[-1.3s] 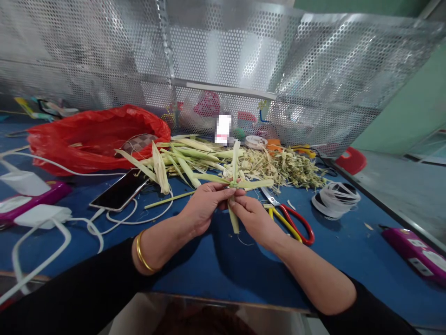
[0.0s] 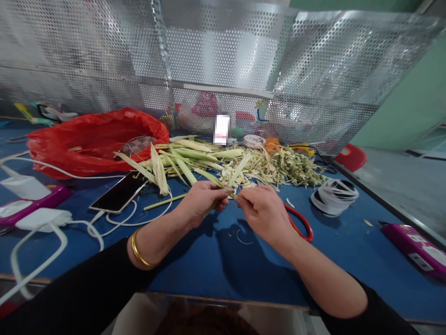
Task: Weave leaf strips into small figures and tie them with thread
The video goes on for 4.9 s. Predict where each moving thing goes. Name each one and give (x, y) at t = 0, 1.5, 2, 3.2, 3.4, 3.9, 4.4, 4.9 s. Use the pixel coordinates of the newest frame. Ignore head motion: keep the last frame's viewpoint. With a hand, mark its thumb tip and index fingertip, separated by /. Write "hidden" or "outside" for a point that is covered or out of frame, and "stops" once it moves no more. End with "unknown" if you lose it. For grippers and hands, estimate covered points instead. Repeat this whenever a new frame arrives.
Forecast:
cross-shaped woven leaf strip figure: (229, 189) (228, 187) (222, 181) (227, 191) (228, 189) (227, 188) (230, 191) (231, 179)
left hand: (240, 191)/(231, 197) (234, 188)/(237, 190) (225, 183)/(226, 184) (232, 191)/(235, 188) (230, 186)/(237, 187) (236, 186)/(240, 192) (241, 194)/(238, 198) (233, 188)/(238, 178)
right hand: (239, 198)/(244, 211) (250, 175)/(243, 176) (233, 194)/(234, 195) (242, 188)/(240, 197) (239, 189)/(235, 193) (238, 187)/(236, 184) (242, 184)/(243, 191) (229, 193)/(232, 198)

